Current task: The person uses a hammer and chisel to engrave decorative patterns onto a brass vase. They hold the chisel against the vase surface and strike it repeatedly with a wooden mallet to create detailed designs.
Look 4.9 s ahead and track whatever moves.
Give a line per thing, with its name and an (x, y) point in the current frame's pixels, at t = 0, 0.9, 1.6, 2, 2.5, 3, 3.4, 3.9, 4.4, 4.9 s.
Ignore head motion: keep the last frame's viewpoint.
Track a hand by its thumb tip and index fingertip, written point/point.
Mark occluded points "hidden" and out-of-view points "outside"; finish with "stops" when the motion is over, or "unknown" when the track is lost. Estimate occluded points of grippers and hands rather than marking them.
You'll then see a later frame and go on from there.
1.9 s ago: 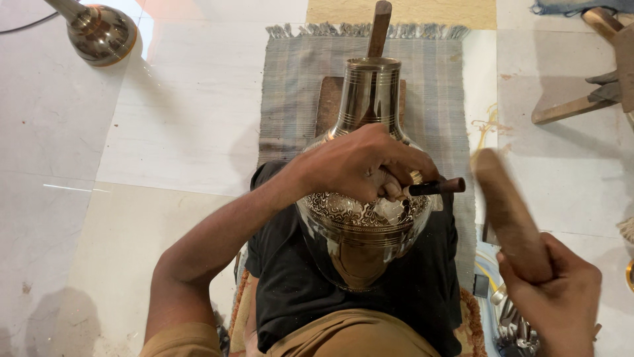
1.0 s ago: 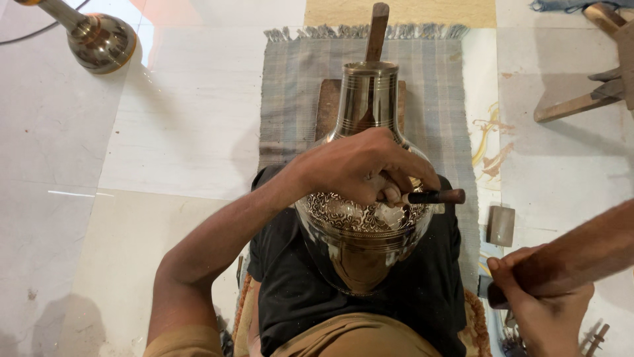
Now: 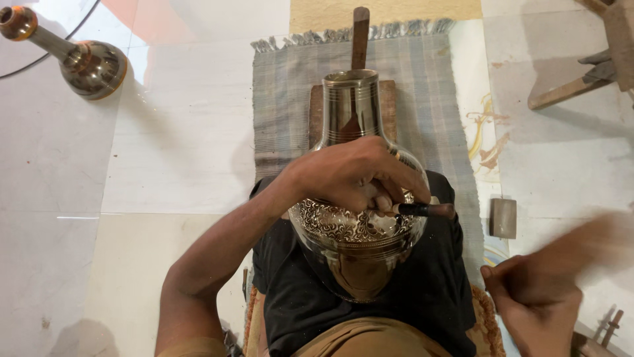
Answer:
wooden mallet stick: (565, 260) (492, 217) (471, 222) (460, 249) (453, 229) (466, 263) (493, 269) (554, 295) outside (515, 310)
small dark-handled chisel: (421, 209) (422, 193) (417, 188) (358, 153) (302, 104) (386, 175) (421, 240) (432, 255) (427, 267) (438, 270)
large engraved brass vase: (357, 198) (357, 198) (357, 198) (362, 188) (364, 185) (364, 179) stops
left hand: (382, 200)/(424, 200) (368, 183)/(415, 181) (382, 187)/(415, 178) (359, 172)/(360, 154) (308, 126)/(307, 103) (372, 199)/(379, 188) (377, 226)/(427, 228) (397, 222)/(439, 240) (411, 236)/(437, 259) (407, 232)/(429, 253)
right hand: (493, 285)/(495, 268) (482, 259)/(490, 252) (490, 269)/(500, 259) (424, 284)/(427, 269) (429, 257)/(424, 246) (437, 287)/(439, 268) (444, 306)/(455, 294) (460, 310)/(473, 310) (476, 300)/(486, 312) (463, 297)/(474, 305)

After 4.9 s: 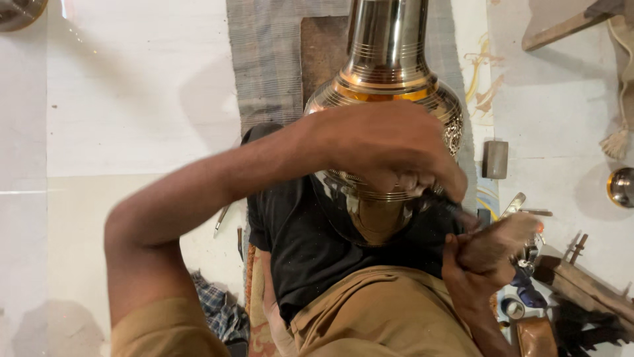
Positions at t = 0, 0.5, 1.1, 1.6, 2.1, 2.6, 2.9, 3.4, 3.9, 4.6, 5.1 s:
wooden mallet stick: (498, 243) (482, 187) (539, 193) (557, 229) (521, 178) (515, 183) (572, 196) (499, 205) (481, 170) (457, 162) (587, 161)
small dark-handled chisel: (454, 209) (436, 181) (442, 176) (448, 181) (446, 184) (441, 171) (435, 173) (432, 182) (426, 165) (425, 171) (424, 175)
left hand: (418, 175)/(444, 193) (369, 163)/(437, 157) (390, 166)/(439, 155) (393, 158)/(447, 160) (403, 163)/(447, 166) (388, 171)/(440, 152) (367, 169)/(421, 152) (376, 170)/(433, 162) (371, 172)/(421, 150) (364, 184)/(422, 154) (365, 189)/(415, 158)
right hand: (451, 238)/(461, 243) (454, 225)/(470, 221) (496, 215)/(513, 209) (490, 211)/(514, 205) (486, 216)/(507, 205) (468, 225)/(477, 219) (492, 214)/(503, 210) (492, 233)/(508, 215) (466, 223)/(476, 213) (484, 206)/(495, 189) (487, 195)/(499, 183)

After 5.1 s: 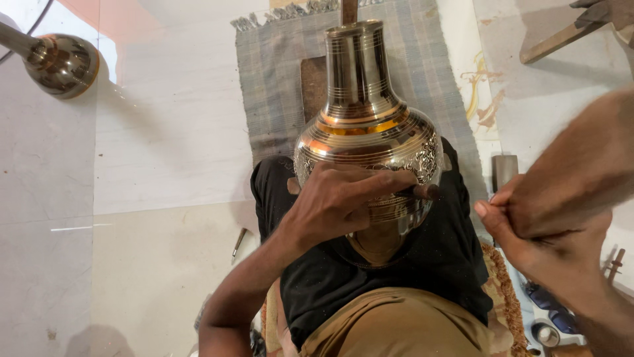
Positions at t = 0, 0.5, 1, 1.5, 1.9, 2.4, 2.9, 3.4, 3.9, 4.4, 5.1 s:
wooden mallet stick: (577, 169) (449, 175) (481, 179) (447, 196) (478, 164) (457, 167) (477, 140) (428, 160) (425, 137) (413, 160) (416, 161)
small dark-handled chisel: (417, 191) (394, 177) (370, 162) (387, 171) (395, 173) (401, 183) (405, 176) (390, 182) (396, 176) (394, 174) (391, 171)
left hand: (364, 208)/(404, 176) (364, 200)/(401, 181) (370, 174)/(382, 152) (351, 180)/(377, 158) (355, 185)/(388, 162) (369, 193)/(414, 164) (371, 185)/(391, 164) (368, 195)/(388, 168) (365, 194)/(387, 169) (367, 192)/(391, 167) (365, 203)/(385, 181)
right hand: (482, 208)/(492, 196) (490, 219)/(492, 195) (434, 247)/(443, 238) (433, 250)/(443, 230) (500, 220)/(505, 190) (489, 219)/(501, 198) (483, 209)/(497, 187) (522, 196)/(529, 168) (504, 198)/(516, 176) (518, 200)/(519, 178) (511, 218)/(506, 181)

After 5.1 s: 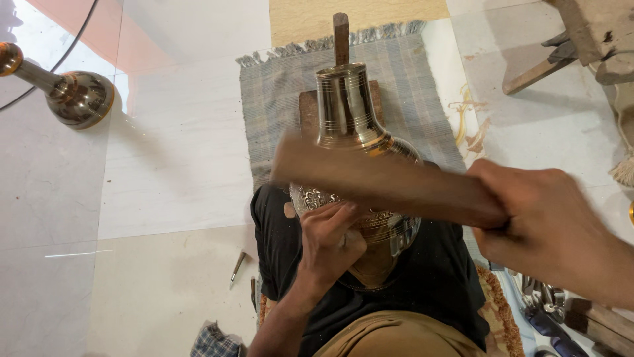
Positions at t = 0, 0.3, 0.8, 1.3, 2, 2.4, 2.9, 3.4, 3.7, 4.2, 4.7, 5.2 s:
wooden mallet stick: (391, 183) (403, 156) (391, 175) (449, 163) (407, 131) (350, 193) (319, 178) (336, 169) (332, 163) (349, 155) (347, 154) (399, 128)
small dark-handled chisel: (366, 193) (365, 192) (378, 197) (391, 201) (360, 198) hidden hidden hidden hidden (354, 191) (334, 187) (340, 186)
left hand: (346, 224)/(363, 203) (351, 204)/(364, 185) (342, 210)/(364, 190) (348, 225)/(369, 199) (341, 210)/(350, 187) (337, 219)/(349, 189) (334, 221)/(334, 201) (329, 200)/(339, 177) (333, 209)/(339, 178) (332, 205)/(346, 168) (332, 198)/(334, 171) (336, 193)/(332, 171)
right hand: (482, 237)/(475, 202) (432, 220)/(445, 208) (474, 222)/(480, 183) (460, 221)/(471, 208) (449, 213)/(461, 193) (457, 203)/(446, 187) (456, 203)/(437, 169) (422, 198)/(423, 164) (427, 202)/(427, 161) (463, 198)/(462, 170) (432, 211)/(436, 186) (418, 213)/(433, 194)

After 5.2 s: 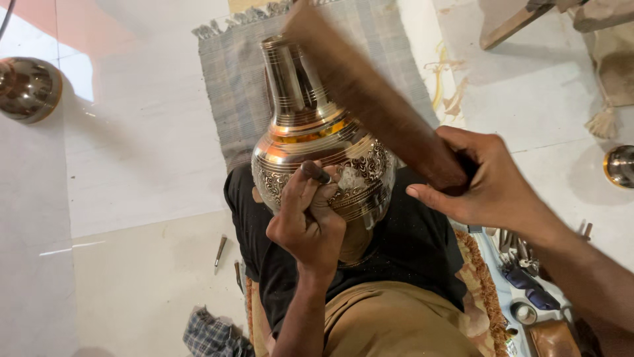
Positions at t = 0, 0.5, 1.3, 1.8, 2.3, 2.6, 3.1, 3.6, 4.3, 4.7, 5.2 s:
wooden mallet stick: (378, 101) (329, 159) (312, 137) (277, 142) (309, 171) (285, 162) (231, 159) (293, 158) (278, 170) (411, 96) (420, 80)
small dark-handled chisel: (318, 174) (318, 174) (318, 176) (319, 184) hidden hidden hidden hidden hidden (326, 156) (346, 168)
left hand: (315, 181)/(307, 159) (313, 189)/(312, 166) (311, 179)/(307, 158) (320, 186)/(306, 172) (317, 191)/(312, 182) (318, 195)/(312, 175) (321, 199)/(316, 174) (321, 196)/(315, 168) (320, 190)/(312, 178) (324, 173)/(318, 149) (316, 191)/(324, 160)
right hand: (405, 192)/(420, 171) (464, 172)/(447, 144) (439, 173)/(432, 145) (430, 166)/(396, 116) (432, 173)/(409, 129) (422, 169)/(411, 125) (418, 173)/(402, 128) (427, 166)/(413, 122) (420, 174)/(398, 138) (400, 188)/(407, 175) (433, 160)/(452, 138)

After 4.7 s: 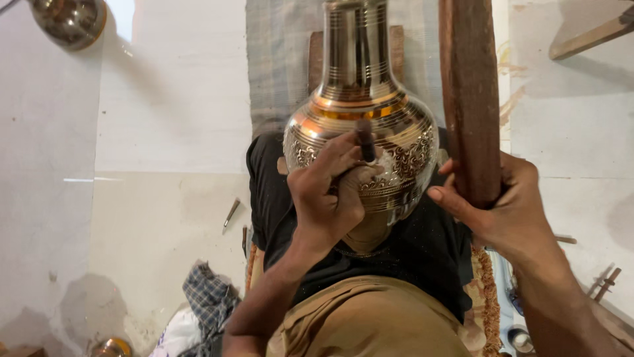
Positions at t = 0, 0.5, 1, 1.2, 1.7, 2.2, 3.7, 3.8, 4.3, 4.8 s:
wooden mallet stick: (471, 99) (490, 83) (381, 133) (379, 139) (370, 130) (379, 87) (451, 195) (452, 181) (313, 160) (351, 159)
small dark-handled chisel: (367, 144) (383, 161) (375, 167) (375, 168) (375, 171) (391, 163) (349, 160) (354, 170) hidden hidden
left hand: (359, 160)/(361, 134) (346, 177)/(364, 147) (348, 175)/(366, 154) (347, 180)/(363, 151) (353, 185)/(368, 158) (352, 180)/(367, 154) (366, 168)/(357, 143) (363, 172)/(359, 149) (349, 184)/(341, 185) (355, 193)/(356, 187)
right hand: (433, 193)/(443, 181) (480, 172)/(507, 153) (494, 173)/(495, 151) (492, 179)/(488, 152) (487, 179)/(483, 145) (485, 184)/(489, 154) (432, 244)/(451, 240) (438, 231)/(456, 221) (478, 190)/(460, 135) (484, 193)/(482, 139)

